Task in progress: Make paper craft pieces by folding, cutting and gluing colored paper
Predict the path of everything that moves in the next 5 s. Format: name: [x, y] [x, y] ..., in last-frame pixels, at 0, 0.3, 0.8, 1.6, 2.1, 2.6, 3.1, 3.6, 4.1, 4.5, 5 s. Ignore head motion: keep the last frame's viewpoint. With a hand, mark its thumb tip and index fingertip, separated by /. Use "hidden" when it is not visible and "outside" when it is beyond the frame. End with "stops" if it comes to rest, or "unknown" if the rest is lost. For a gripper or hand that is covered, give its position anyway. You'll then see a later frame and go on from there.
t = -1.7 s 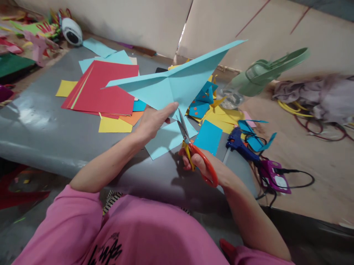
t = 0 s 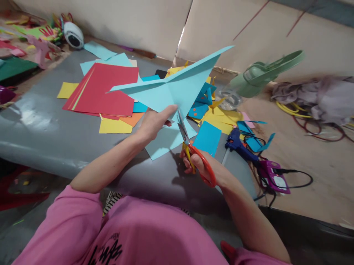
light blue folded paper: [172, 90] [173, 91] [174, 92] [178, 97] [179, 100] [180, 102] [181, 103] [185, 106] [186, 108] stops
red and yellow scissors: [192, 152] [192, 152] [192, 153] [192, 153] [193, 153] [192, 150] [192, 150] [194, 147] [194, 146] stops
left hand: [178, 103]/[171, 109] [173, 103]/[167, 108] [175, 104]/[168, 115] [179, 108]/[171, 114] [175, 103]/[170, 117] [176, 105]/[172, 118] [175, 106]/[173, 118] [181, 108]/[173, 127] [183, 109]/[176, 128] [182, 110]/[178, 132] [185, 110]/[177, 133]
right hand: [188, 152]/[184, 160] [188, 153]/[184, 160] [186, 154]/[187, 163] [189, 155]/[186, 163] [187, 152]/[186, 162] [183, 149]/[184, 158] [183, 149]/[185, 160] [189, 146]/[185, 158] [190, 144]/[185, 156] [188, 143]/[185, 155] [188, 142]/[184, 153]

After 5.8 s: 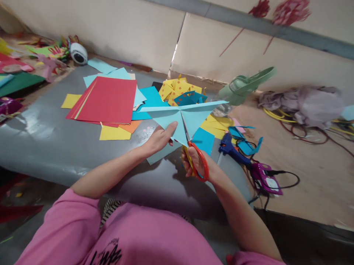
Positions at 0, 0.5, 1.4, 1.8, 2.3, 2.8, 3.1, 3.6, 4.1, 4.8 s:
light blue folded paper: [182, 119] [177, 132] [169, 152] [169, 150] [165, 149] stops
red and yellow scissors: [192, 150] [201, 158] [213, 163] stops
right hand: [182, 144]/[183, 157] [192, 163]/[203, 163] [176, 162]/[172, 163] [193, 159]/[192, 154] [178, 159]/[168, 155] [173, 156]/[173, 158] [175, 153]/[174, 145] [173, 155]/[169, 150] [171, 157]/[166, 149] [167, 161]/[167, 149]

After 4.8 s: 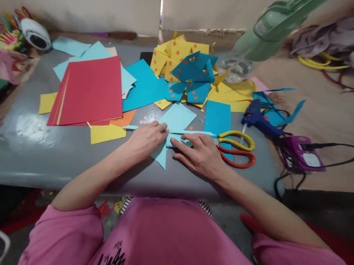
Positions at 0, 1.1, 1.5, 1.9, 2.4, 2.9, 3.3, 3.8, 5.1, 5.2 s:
light blue folded paper: [168, 141] [171, 141] [169, 141] [163, 139] [164, 136] [163, 137] [163, 138] [164, 136] [171, 131] [172, 131]
left hand: [159, 135]/[164, 133] [165, 144]/[163, 134] [163, 134]/[165, 133] [155, 124]/[161, 124] [156, 121]/[162, 123] [157, 127]/[163, 126] [154, 126]/[159, 128] [156, 126]/[158, 128] [162, 136]/[164, 137] [162, 137]/[164, 137]
right hand: [174, 154]/[171, 140] [177, 164]/[179, 151] [172, 165]/[167, 160] [163, 168]/[160, 156] [176, 149]/[164, 147] [166, 145]/[163, 137] [165, 141]/[171, 137] [164, 143]/[164, 141] [177, 141]/[173, 134] [177, 141]/[174, 134]

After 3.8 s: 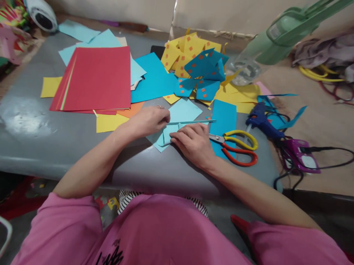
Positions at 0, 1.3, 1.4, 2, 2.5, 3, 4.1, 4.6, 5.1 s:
light blue folded paper: [171, 130] [179, 126] [180, 126] [180, 126] [179, 125] [179, 129] stops
left hand: [165, 120]/[166, 123] [170, 131]/[171, 132] [170, 131]/[171, 132] [168, 132]/[173, 132] [167, 130]/[173, 130] [173, 134]/[171, 135] [174, 130]/[172, 133] [174, 136]/[174, 133] [175, 135]/[175, 131]
right hand: [172, 138]/[171, 136] [185, 137]/[181, 130] [185, 137]/[181, 130] [183, 140]/[179, 134] [183, 140]/[178, 133] [181, 143]/[179, 136] [185, 139]/[180, 135] [185, 141]/[180, 137] [183, 144]/[177, 138]

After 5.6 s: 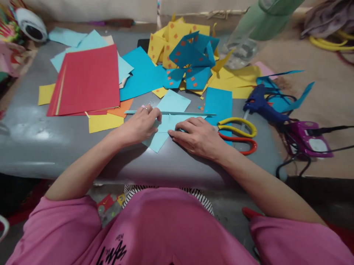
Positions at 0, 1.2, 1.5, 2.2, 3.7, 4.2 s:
left hand: [152, 126]/[157, 120] [176, 149]/[166, 122] [175, 152]/[168, 122] [176, 154]/[170, 121] [165, 124]/[166, 110] [163, 122]/[168, 111]
right hand: [173, 136]/[169, 132] [175, 137]/[168, 130] [176, 137]/[169, 124] [176, 136]/[172, 130] stops

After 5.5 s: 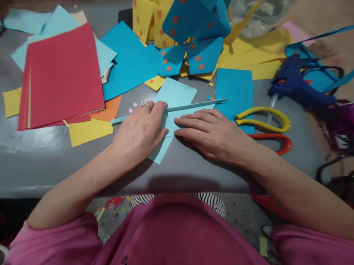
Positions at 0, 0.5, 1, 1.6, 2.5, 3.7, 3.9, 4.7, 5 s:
left hand: [162, 127]/[165, 110] [163, 130]/[163, 114] [162, 129]/[155, 118] [163, 124]/[160, 124] [162, 118]/[157, 119] [161, 118]/[158, 112] [159, 124]/[157, 117] [157, 123]/[162, 115] [158, 122]/[162, 115]

